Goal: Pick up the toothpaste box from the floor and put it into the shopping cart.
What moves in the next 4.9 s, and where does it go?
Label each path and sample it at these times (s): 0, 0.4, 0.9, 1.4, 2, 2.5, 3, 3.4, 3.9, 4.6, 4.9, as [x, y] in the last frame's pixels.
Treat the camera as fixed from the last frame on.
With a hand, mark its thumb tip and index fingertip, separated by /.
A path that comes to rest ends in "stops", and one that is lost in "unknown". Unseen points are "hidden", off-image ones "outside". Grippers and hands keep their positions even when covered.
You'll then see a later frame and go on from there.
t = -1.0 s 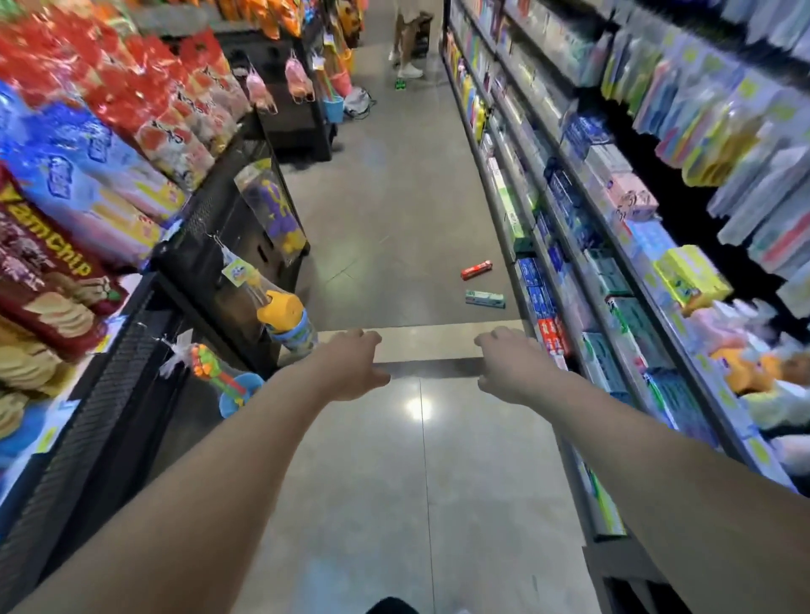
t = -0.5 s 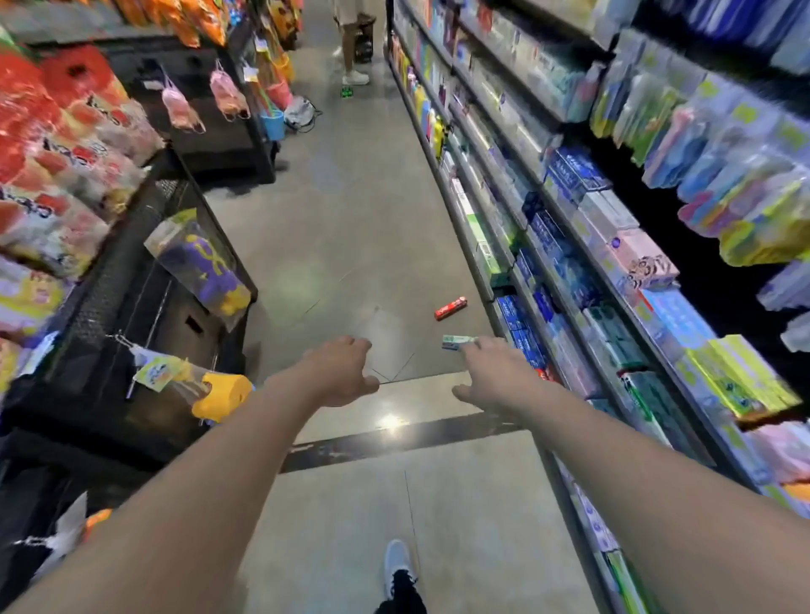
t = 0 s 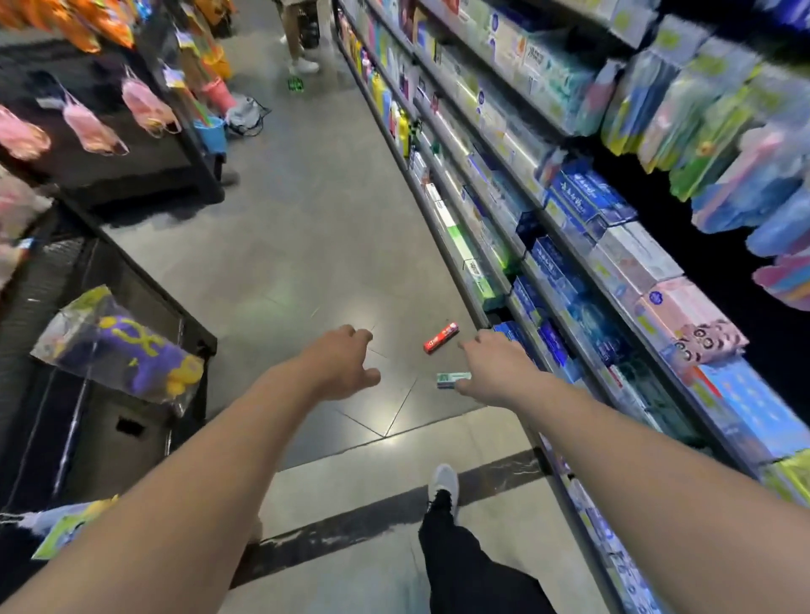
red toothpaste box: [440, 337] [440, 337] [440, 337] [440, 337] [448, 333] [439, 326] [439, 221] [447, 147] [548, 194] outside outside
green and white toothpaste box: [457, 380] [457, 380] [457, 380] [457, 380] [459, 377] [460, 368] [483, 270] [496, 189] [577, 286] outside hidden
left hand: [376, 371]/[365, 333] [398, 259]/[391, 238] [421, 252]/[421, 242] [434, 322]/[437, 308] [443, 341]/[453, 325] [432, 333]/[446, 315] [435, 226]/[455, 198] [449, 149]/[475, 116] [551, 204]/[614, 172] outside unknown
right hand: [453, 381]/[463, 344] [453, 267]/[462, 249] [458, 270]/[470, 264] [457, 343]/[480, 340] [455, 370]/[479, 370] [455, 364]/[476, 352] [484, 270]/[500, 250] [497, 191]/[524, 167] [580, 276]/[643, 266] unknown

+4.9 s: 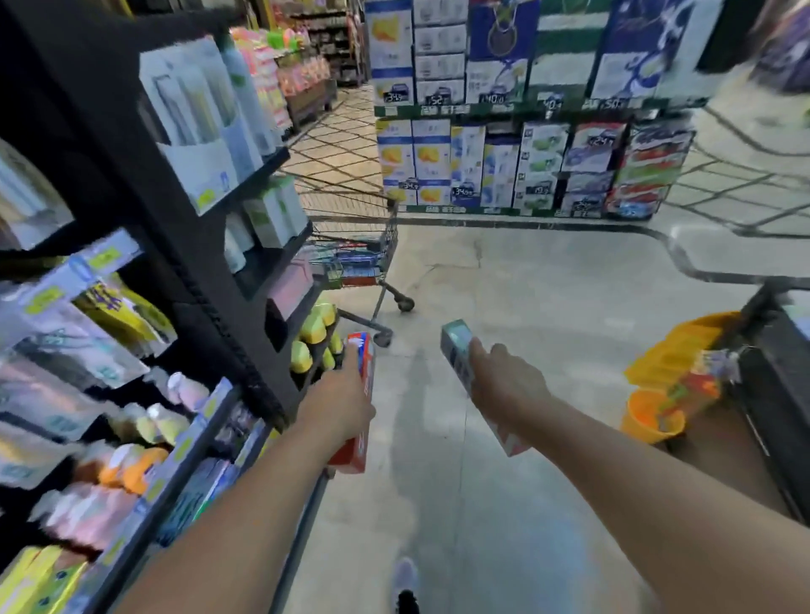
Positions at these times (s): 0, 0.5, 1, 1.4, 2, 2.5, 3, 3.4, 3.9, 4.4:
red toothpaste box: [354, 401] [375, 248] [405, 188] [381, 170] [324, 164] [317, 188] [335, 223] [348, 256] [352, 262] [350, 252]
green and white toothpaste box: [485, 386] [462, 249] [463, 187] [426, 165] [354, 160] [335, 182] [346, 211] [362, 233] [361, 239] [359, 232]
left hand: [363, 397]/[348, 334] [380, 247]/[374, 209] [410, 187]/[397, 160] [383, 171]/[366, 149] [325, 164]/[306, 150] [318, 189]/[294, 181] [338, 226]/[314, 220] [352, 258]/[328, 256] [360, 263]/[334, 262] [356, 248]/[344, 256]
right hand: [477, 375]/[474, 337] [456, 239]/[460, 214] [461, 181]/[460, 164] [425, 162]/[421, 147] [357, 158]/[350, 150] [339, 181]/[327, 174] [351, 210]/[341, 206] [364, 232]/[357, 230] [361, 239]/[353, 235] [363, 232]/[359, 234]

